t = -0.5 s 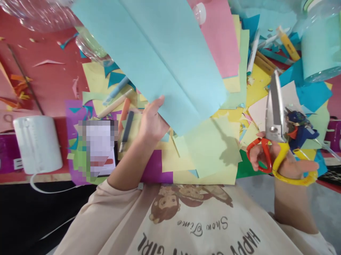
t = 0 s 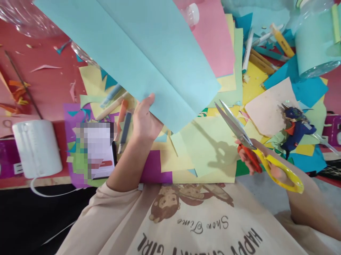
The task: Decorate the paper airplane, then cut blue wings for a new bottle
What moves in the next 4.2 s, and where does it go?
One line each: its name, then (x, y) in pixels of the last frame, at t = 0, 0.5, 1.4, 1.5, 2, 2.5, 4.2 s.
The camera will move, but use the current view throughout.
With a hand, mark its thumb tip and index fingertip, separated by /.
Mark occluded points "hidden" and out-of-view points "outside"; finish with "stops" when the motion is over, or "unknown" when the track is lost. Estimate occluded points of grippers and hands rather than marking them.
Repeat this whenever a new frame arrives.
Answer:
light blue paper sheet: (144, 53) (148, 53) (154, 57) (153, 57) (150, 54) (148, 54) (157, 62)
red and yellow handled scissors: (255, 142) (239, 150) (231, 146) (230, 146) (230, 146) (229, 145) (226, 145)
left hand: (155, 93)/(156, 88) (155, 94)/(152, 82) (158, 98)/(160, 93) (158, 96)/(159, 91) (157, 97)/(158, 91) (158, 97)/(158, 90) (168, 104)/(169, 96)

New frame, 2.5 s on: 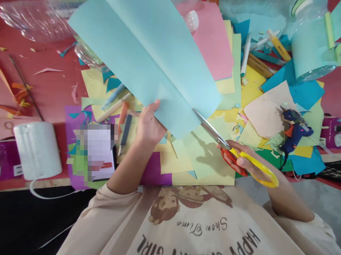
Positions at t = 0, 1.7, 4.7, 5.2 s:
light blue paper sheet: (149, 58) (159, 66) (167, 83) (169, 86)
left hand: (159, 100)/(159, 93) (168, 107)/(170, 99) (167, 110)/(172, 107) (174, 113)/(176, 107)

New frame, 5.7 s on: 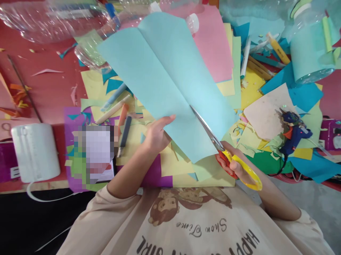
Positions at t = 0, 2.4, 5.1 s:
light blue paper sheet: (168, 86) (174, 95) (179, 102)
left hand: (174, 116)/(175, 109) (169, 114)/(173, 105) (174, 120)/(179, 115)
right hand: (232, 165)/(219, 158) (228, 165)/(208, 149) (229, 161)/(209, 148)

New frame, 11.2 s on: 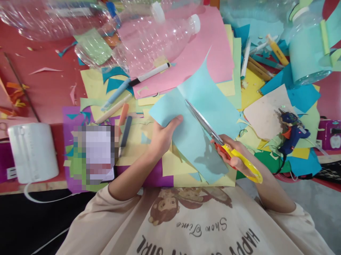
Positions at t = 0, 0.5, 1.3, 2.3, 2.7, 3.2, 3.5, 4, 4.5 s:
light blue paper sheet: (189, 125) (189, 126) (188, 127) (189, 130) (189, 130) (189, 135) (182, 130) (157, 124) (167, 132)
red and yellow handled scissors: (222, 143) (219, 140) (220, 141) (216, 134) (216, 134) (214, 133) (224, 131) (249, 103) (250, 105)
right hand: (233, 161)/(210, 144) (231, 158)/(209, 143) (240, 162)/(210, 145) (223, 150)/(213, 143) (223, 150)/(216, 143) (217, 149)/(209, 140) (219, 138)/(211, 131) (243, 112)/(250, 100) (211, 134)/(214, 118)

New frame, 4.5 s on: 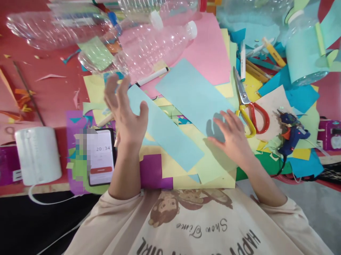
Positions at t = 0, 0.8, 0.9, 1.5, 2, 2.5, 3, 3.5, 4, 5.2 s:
light blue paper strip: (196, 101) (179, 126) (179, 127) (204, 106) (212, 107) (218, 109) (218, 109) (218, 109) (220, 109) (223, 105)
clear plastic bottle with white cap: (157, 51) (157, 51) (157, 51) (157, 51) (157, 51) (158, 50) (199, 97) (199, 96) (201, 97) (200, 90)
left hand: (144, 104)/(132, 77) (130, 96)/(139, 106) (126, 99)/(120, 111) (163, 112)/(149, 124) (149, 92)/(149, 95) (155, 73)/(132, 53) (199, 133)/(194, 114) (163, 104)/(167, 98) (184, 106)/(182, 96) (191, 116)/(191, 89)
right hand: (210, 135)/(213, 120) (206, 152)/(194, 148) (207, 154)/(195, 151) (213, 132)/(218, 108) (194, 124)/(190, 114) (201, 116)/(197, 115) (208, 113)/(213, 90) (208, 112)/(215, 90) (209, 111)/(213, 91) (204, 117)/(209, 91)

